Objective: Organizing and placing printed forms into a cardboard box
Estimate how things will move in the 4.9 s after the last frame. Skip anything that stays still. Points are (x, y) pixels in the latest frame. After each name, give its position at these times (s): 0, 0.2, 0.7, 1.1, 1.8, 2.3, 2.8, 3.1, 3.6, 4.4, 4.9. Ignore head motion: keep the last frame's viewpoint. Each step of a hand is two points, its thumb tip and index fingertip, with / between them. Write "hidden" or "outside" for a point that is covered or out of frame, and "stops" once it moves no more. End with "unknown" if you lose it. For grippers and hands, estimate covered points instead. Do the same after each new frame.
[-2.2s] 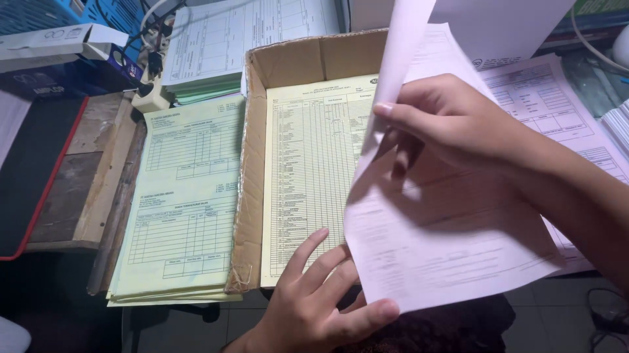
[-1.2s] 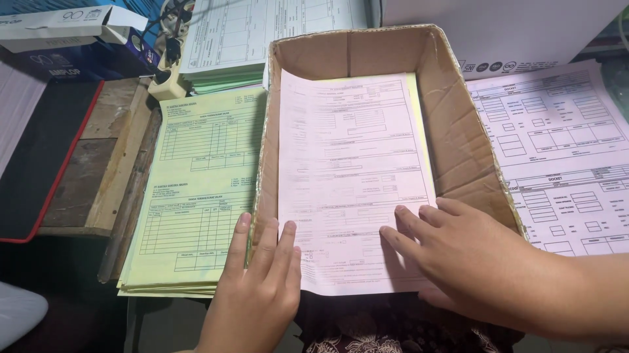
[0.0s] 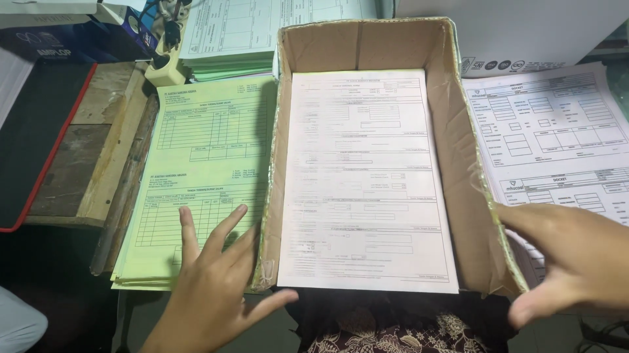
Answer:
yellow form with two tables: (201, 175) (201, 175) (201, 175) (201, 175) (201, 175) (201, 175) (201, 175) (201, 175) (191, 189) (306, 161) (364, 180)
left hand: (298, 307)/(267, 236) (294, 296)/(272, 232) (297, 294)/(270, 233) (293, 289)/(268, 238) (289, 286)/(269, 262) (290, 336)/(277, 236) (252, 277)/(246, 217) (241, 278)/(238, 256) (129, 249)/(137, 250) (244, 252)/(254, 244) (340, 270)/(333, 289)
right hand: (504, 304)/(471, 214) (455, 308)/(463, 231) (447, 297)/(467, 238) (448, 298)/(470, 235) (446, 284)/(458, 228) (466, 331)/(460, 211) (379, 245)/(344, 173) (257, 244)/(237, 202) (232, 170)/(197, 165) (383, 159)/(368, 135) (469, 214)/(430, 185)

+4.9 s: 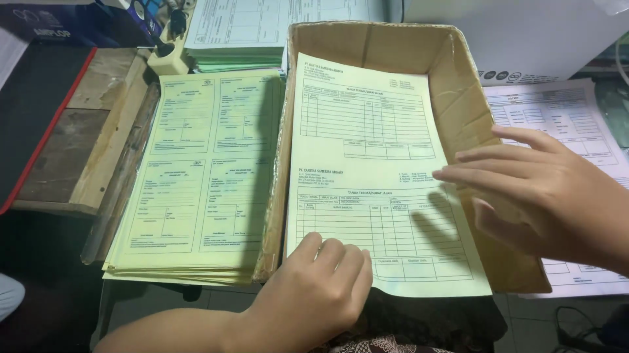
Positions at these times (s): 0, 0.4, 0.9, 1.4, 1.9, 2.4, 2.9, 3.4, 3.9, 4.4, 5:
pink docket form: (560, 132) (560, 132) (560, 132) (560, 132) (560, 132) (560, 132) (560, 132) (560, 132) (560, 132) (560, 132) outside
open cardboard box: (388, 162) (388, 162) (381, 154) (381, 157) (387, 156) (399, 157) (379, 152) (381, 151) (397, 150) stops
left hand: (352, 255)/(343, 274) (376, 297)/(355, 246) (396, 288)/(401, 246) (437, 288)/(437, 249) (438, 286)/(439, 246) (446, 297)/(446, 252) (286, 277)/(266, 226) (209, 193)/(274, 178) (437, 283)/(474, 232) (611, 225)/(628, 190) (548, 210)/(555, 183)
right hand: (475, 207)/(440, 177) (548, 293)/(561, 182) (461, 293)/(499, 204) (460, 303)/(491, 205) (485, 311)/(506, 201) (524, 238)/(536, 225) (496, 276)/(478, 230) (507, 278)/(500, 228) (503, 229)/(551, 235) (536, 222)/(549, 217) (546, 198)/(545, 206)

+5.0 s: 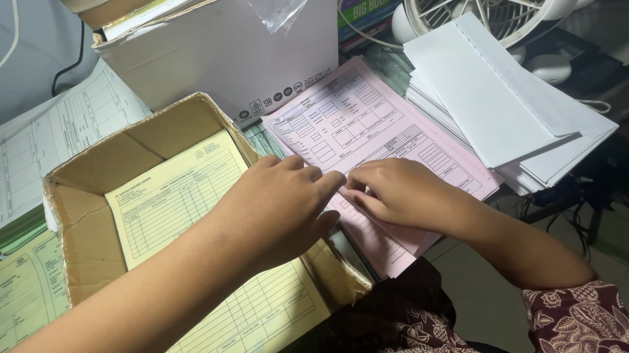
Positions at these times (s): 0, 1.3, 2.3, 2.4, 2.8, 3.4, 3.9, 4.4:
pink docket form: (374, 147) (391, 157) (232, 215) (208, 231) (214, 251) (211, 249) (207, 253) (190, 261)
open cardboard box: (192, 230) (192, 230) (192, 230) (192, 230) (192, 230) (192, 230) (192, 230) (183, 251)
left hand: (334, 219)/(329, 191) (354, 182)/(360, 177) (129, 296)/(129, 272) (125, 293)/(131, 262) (160, 297)/(145, 292) outside/(228, 300) outside/(194, 330) outside/(199, 342)
right hand: (348, 195)/(358, 196) (398, 197)/(397, 191) (275, 230)/(261, 220) (266, 252)/(247, 231) (250, 276)/(245, 235) (250, 258)/(246, 232) (304, 220)/(324, 215) (332, 348)/(317, 261)

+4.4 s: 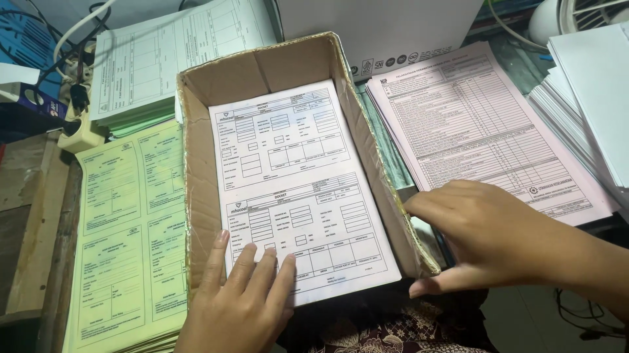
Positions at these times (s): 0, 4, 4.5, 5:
open cardboard box: (293, 175) (309, 172) stops
left hand: (288, 299)/(289, 259) (325, 292)/(309, 267) (312, 283)/(306, 267) (276, 326)/(230, 235)

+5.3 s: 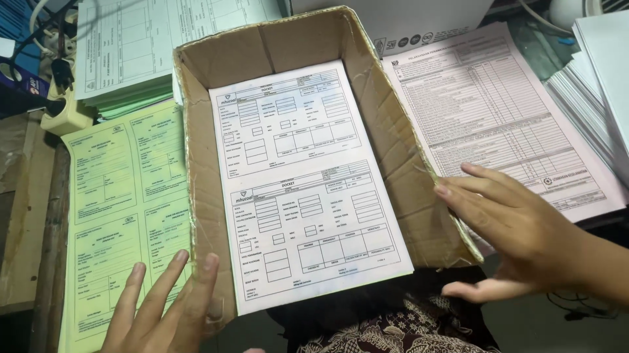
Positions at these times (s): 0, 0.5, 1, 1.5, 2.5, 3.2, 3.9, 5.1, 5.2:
yellow form with four panels: (140, 208) (140, 208) (140, 208) (140, 208) (113, 236) (102, 277) (287, 179) (300, 169) (300, 169)
left hand: outside/(215, 253) (276, 338)/(227, 251) (353, 256)/(356, 175) (294, 235)/(291, 171) (153, 341)/(147, 335) outside outside/(247, 305) (257, 282)/(256, 292) (256, 284)/(258, 288)
right hand: (443, 293)/(441, 193) (501, 284)/(452, 179) (462, 211)/(495, 218) (457, 216)/(484, 208) (148, 269)/(170, 239) (158, 254)/(28, 238) (401, 193)/(384, 197) (409, 288)/(353, 200) (408, 286)/(353, 200)

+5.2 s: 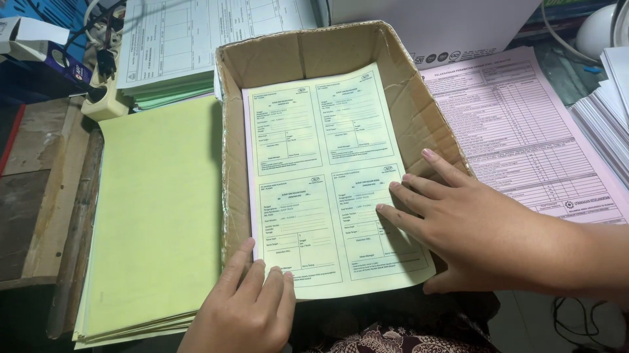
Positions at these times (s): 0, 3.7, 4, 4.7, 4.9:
left hand: (281, 280)/(281, 284) (269, 316)/(238, 282) (270, 314)/(244, 281) (286, 316)/(233, 204) (292, 308)/(236, 204)
right hand: (425, 296)/(378, 206) (503, 332)/(534, 245) unknown

